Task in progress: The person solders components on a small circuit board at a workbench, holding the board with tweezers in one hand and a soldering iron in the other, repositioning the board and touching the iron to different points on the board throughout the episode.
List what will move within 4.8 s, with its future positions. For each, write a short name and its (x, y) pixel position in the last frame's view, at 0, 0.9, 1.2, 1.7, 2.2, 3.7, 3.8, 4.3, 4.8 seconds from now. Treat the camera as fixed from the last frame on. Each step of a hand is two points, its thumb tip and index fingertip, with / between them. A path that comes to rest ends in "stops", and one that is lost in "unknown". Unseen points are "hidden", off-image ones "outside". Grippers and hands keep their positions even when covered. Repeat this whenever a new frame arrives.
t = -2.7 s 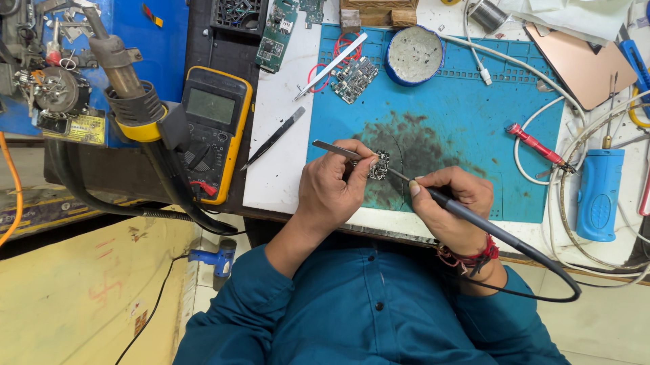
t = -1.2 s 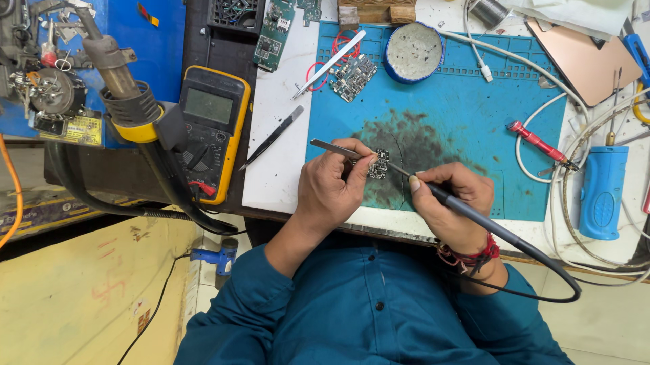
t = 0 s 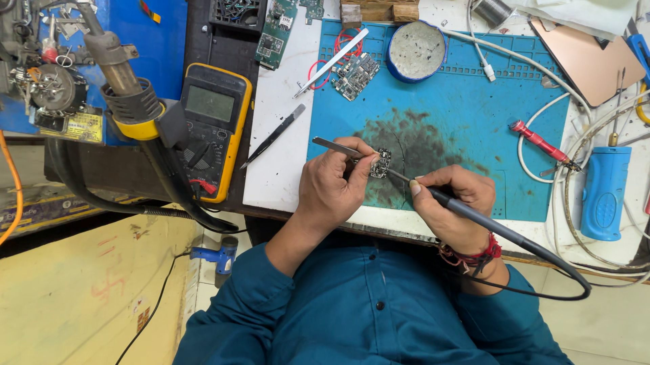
dark grey soldering iron: (455, 205) (455, 206) (455, 206) (459, 207) (449, 222) (452, 217) stops

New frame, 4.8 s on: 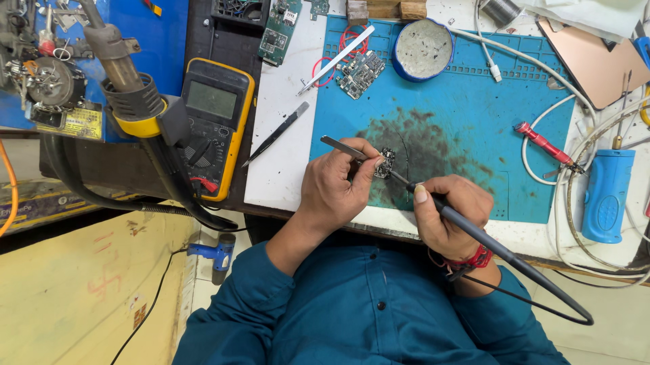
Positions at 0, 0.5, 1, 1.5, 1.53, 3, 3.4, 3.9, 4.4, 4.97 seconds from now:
silver metal tweezers: (349, 150) (349, 150) (349, 149) (349, 149) (349, 149) (376, 46) (346, 44) (334, 154) (344, 159) (345, 158)
dark grey soldering iron: (456, 217) (456, 216) (456, 216) (455, 215) (455, 215) (440, 201) (441, 198) (466, 202) (458, 205) (456, 206)
left hand: (381, 158)/(374, 153) (381, 157)/(374, 152) (381, 157)/(374, 152) (380, 157)/(373, 152) (380, 157)/(373, 152) (399, 51)/(400, 43) (383, 49)/(386, 43) (364, 157)/(364, 150) (372, 161)/(372, 156) (373, 160)/(373, 156)
right hand: (418, 185)/(425, 189) (418, 184)/(424, 188) (419, 184)/(426, 188) (419, 182)/(425, 186) (419, 182)/(425, 187) (411, 170)/(424, 155) (417, 168)/(437, 152) (434, 175)/(431, 175) (425, 178)/(425, 182) (420, 178)/(423, 182)

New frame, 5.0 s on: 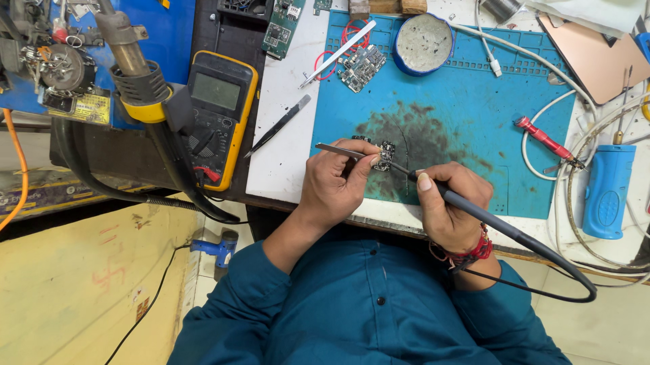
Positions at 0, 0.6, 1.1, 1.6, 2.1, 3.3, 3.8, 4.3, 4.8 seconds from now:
dark grey soldering iron: (457, 201) (456, 202) (462, 202) (453, 215) stops

